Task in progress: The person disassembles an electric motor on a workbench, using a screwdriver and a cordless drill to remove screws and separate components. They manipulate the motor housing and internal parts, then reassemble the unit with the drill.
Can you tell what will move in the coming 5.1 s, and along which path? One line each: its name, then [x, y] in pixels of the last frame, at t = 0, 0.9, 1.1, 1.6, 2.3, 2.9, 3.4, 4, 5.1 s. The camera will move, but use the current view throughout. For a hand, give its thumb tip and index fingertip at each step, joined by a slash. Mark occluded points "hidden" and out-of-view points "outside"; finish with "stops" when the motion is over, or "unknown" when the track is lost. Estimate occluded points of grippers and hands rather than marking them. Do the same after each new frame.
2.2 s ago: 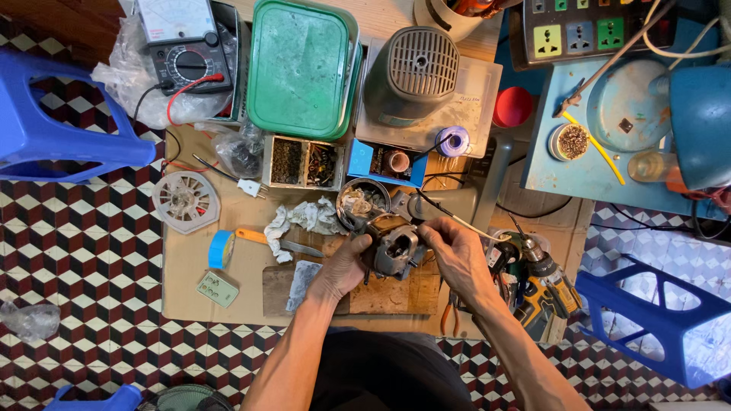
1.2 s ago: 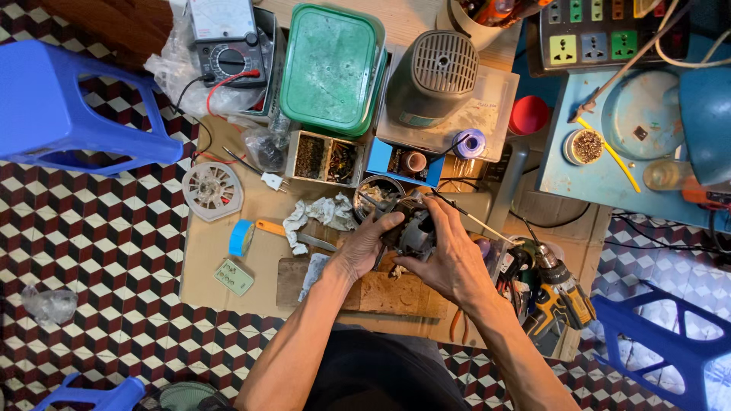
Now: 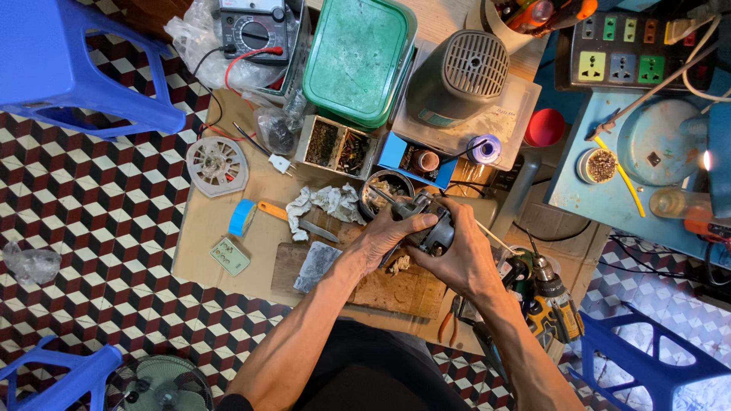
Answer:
metal electric motor: [431, 226] [432, 225] [437, 222] [443, 224] [447, 233] [450, 230] [453, 231] [447, 232] [444, 228]
left hand: [427, 224]/[426, 210] [389, 194]/[400, 192] [400, 196]/[388, 188] [409, 198]/[421, 201] [415, 198]/[427, 198] [419, 217]/[417, 188] [436, 196]/[434, 190] [429, 207]/[449, 205] [430, 203]/[438, 203]
right hand: [408, 255]/[442, 199] [418, 254]/[452, 207] [425, 244]/[456, 204] [441, 231]/[447, 209] [450, 221]/[458, 234] [466, 223]/[458, 222] [453, 239]/[460, 211] [434, 257]/[469, 209] [428, 257]/[463, 207]

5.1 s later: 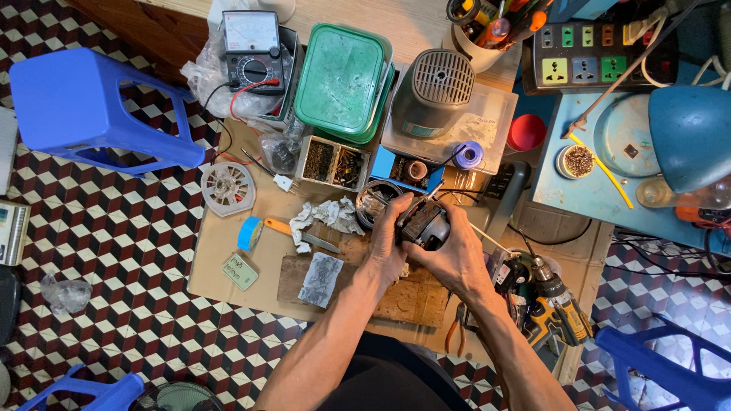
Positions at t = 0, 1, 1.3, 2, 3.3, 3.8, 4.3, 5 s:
metal electric motor: [424, 223] [426, 222] [423, 224] [428, 227] [431, 227] [423, 232] [410, 225] [406, 226]
left hand: [406, 199]/[418, 202] [408, 206]/[413, 196] [406, 207]/[413, 198] [412, 208]/[421, 201] [415, 206]/[422, 200] [412, 211]/[422, 214] [385, 203]/[414, 207] [379, 200]/[407, 206]
right hand: [409, 250]/[441, 203] [409, 245]/[438, 203] [406, 250]/[438, 204] [410, 250]/[438, 206] [411, 252]/[444, 207] [403, 257]/[435, 208] [399, 253]/[438, 185] [403, 263]/[437, 208]

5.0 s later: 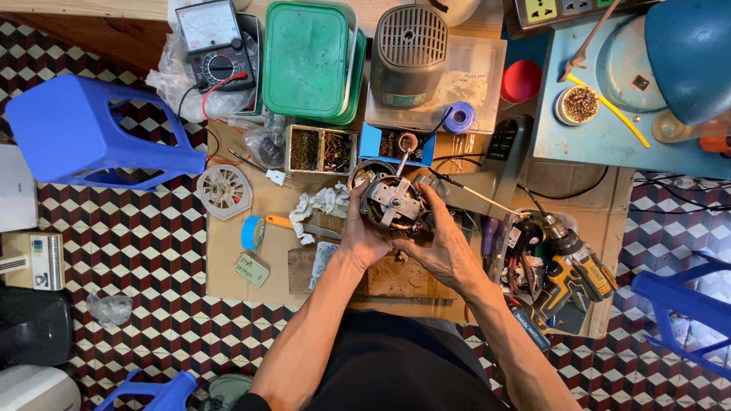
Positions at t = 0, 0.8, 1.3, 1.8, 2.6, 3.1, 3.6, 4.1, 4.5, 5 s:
metal electric motor: [394, 205] [396, 208] [406, 212] [414, 206] [420, 205] [417, 206] [416, 208] stops
left hand: [363, 183]/[395, 184] [373, 189]/[400, 190] [392, 197]/[404, 197] [401, 194]/[404, 198] [405, 189]/[412, 190] [404, 194]/[402, 185] [402, 198]/[402, 188] [404, 199]/[411, 198] [401, 200]/[413, 199] [403, 198]/[413, 203]
right hand: [394, 245]/[422, 183] [391, 242]/[421, 174] [393, 243]/[419, 183] [402, 235]/[426, 179] [407, 233]/[428, 177] [404, 236]/[427, 172] [402, 238]/[422, 177] stops

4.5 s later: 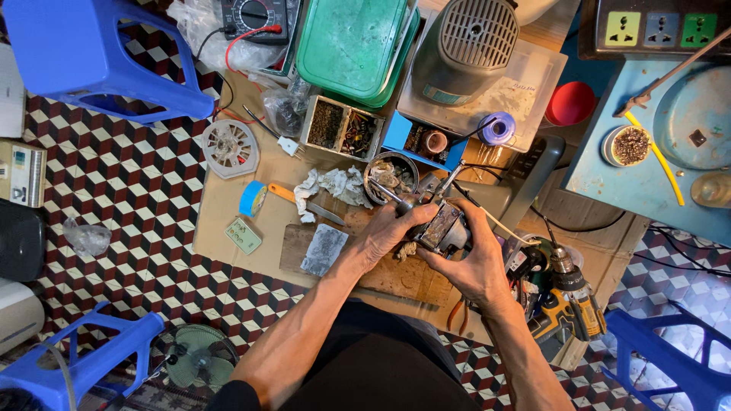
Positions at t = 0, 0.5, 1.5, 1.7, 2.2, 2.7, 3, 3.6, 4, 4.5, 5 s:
metal electric motor: [441, 226] [439, 226] [441, 227] [438, 226] [442, 221] [484, 201] [496, 193] stops
left hand: [429, 212]/[435, 208] [430, 209]/[434, 214] [430, 223]/[432, 205] [417, 209]/[426, 207] [430, 205]/[431, 202] [465, 169]/[486, 148] [507, 150]/[506, 148] [500, 144]/[499, 158] [498, 141]/[508, 158] [494, 136]/[504, 154] [498, 138]/[502, 154]
right hand: [422, 253]/[452, 200] [418, 254]/[452, 198] [417, 258]/[450, 200] [417, 255]/[449, 196] [429, 243]/[458, 200] [516, 183]/[498, 175] [536, 177]/[513, 168] [537, 179]/[509, 171] [537, 178]/[507, 171] [534, 180]/[508, 169] [536, 174]/[515, 166]

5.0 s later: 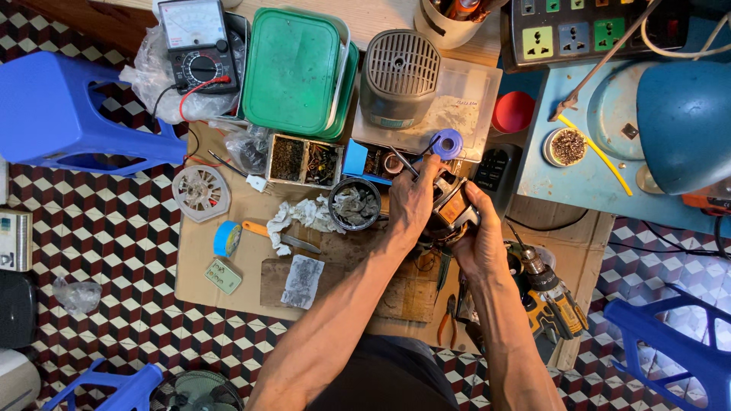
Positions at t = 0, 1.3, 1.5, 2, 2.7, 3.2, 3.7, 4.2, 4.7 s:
left hand: [435, 157]/[445, 171] [424, 157]/[440, 178] [429, 162]/[450, 174] [436, 166]/[457, 169] [435, 162]/[457, 173] [441, 160]/[462, 170] [448, 155]/[459, 175] [439, 156]/[460, 174] [449, 154]/[470, 172]
right hand: [473, 187]/[457, 180] [469, 191]/[451, 185] [480, 189]/[449, 184] [486, 187]/[453, 181] [488, 186]/[451, 181] [492, 188]/[456, 183] [486, 192]/[461, 185] [484, 190]/[462, 185] [493, 196]/[471, 190]

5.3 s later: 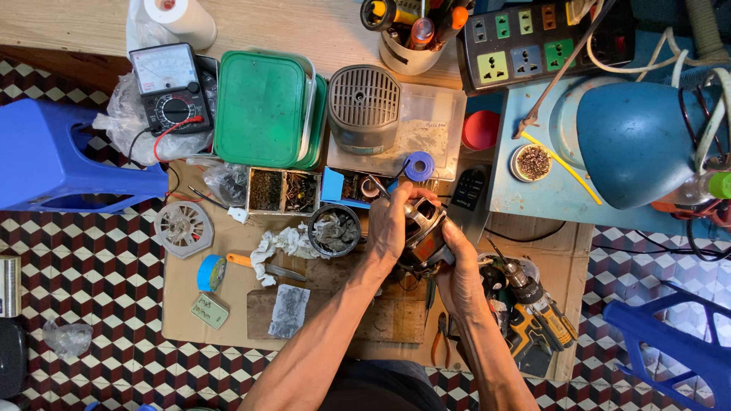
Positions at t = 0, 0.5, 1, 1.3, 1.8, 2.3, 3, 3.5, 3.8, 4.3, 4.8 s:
metal electric motor: [424, 235] [427, 239] [417, 234] [417, 234] [424, 232] [432, 233] [436, 231] [442, 233] [443, 233] [454, 238] [461, 243]
left hand: [405, 185]/[432, 199] [409, 188]/[436, 204] [390, 184]/[420, 196] [385, 181]/[416, 195] [400, 183]/[429, 199] [407, 182]/[436, 196] [410, 178]/[436, 194] [414, 177]/[439, 199] [430, 174]/[446, 195] [454, 266]/[454, 195] [450, 276]/[453, 201]
right hand: [452, 226]/[430, 212] [459, 229]/[437, 218] [461, 213]/[421, 215] [467, 212]/[418, 217] [441, 232]/[427, 221] [456, 222]/[435, 212] [458, 216]/[437, 204] [463, 222]/[442, 208] [470, 218]/[440, 210] [486, 221]/[456, 214] [492, 224]/[459, 216]

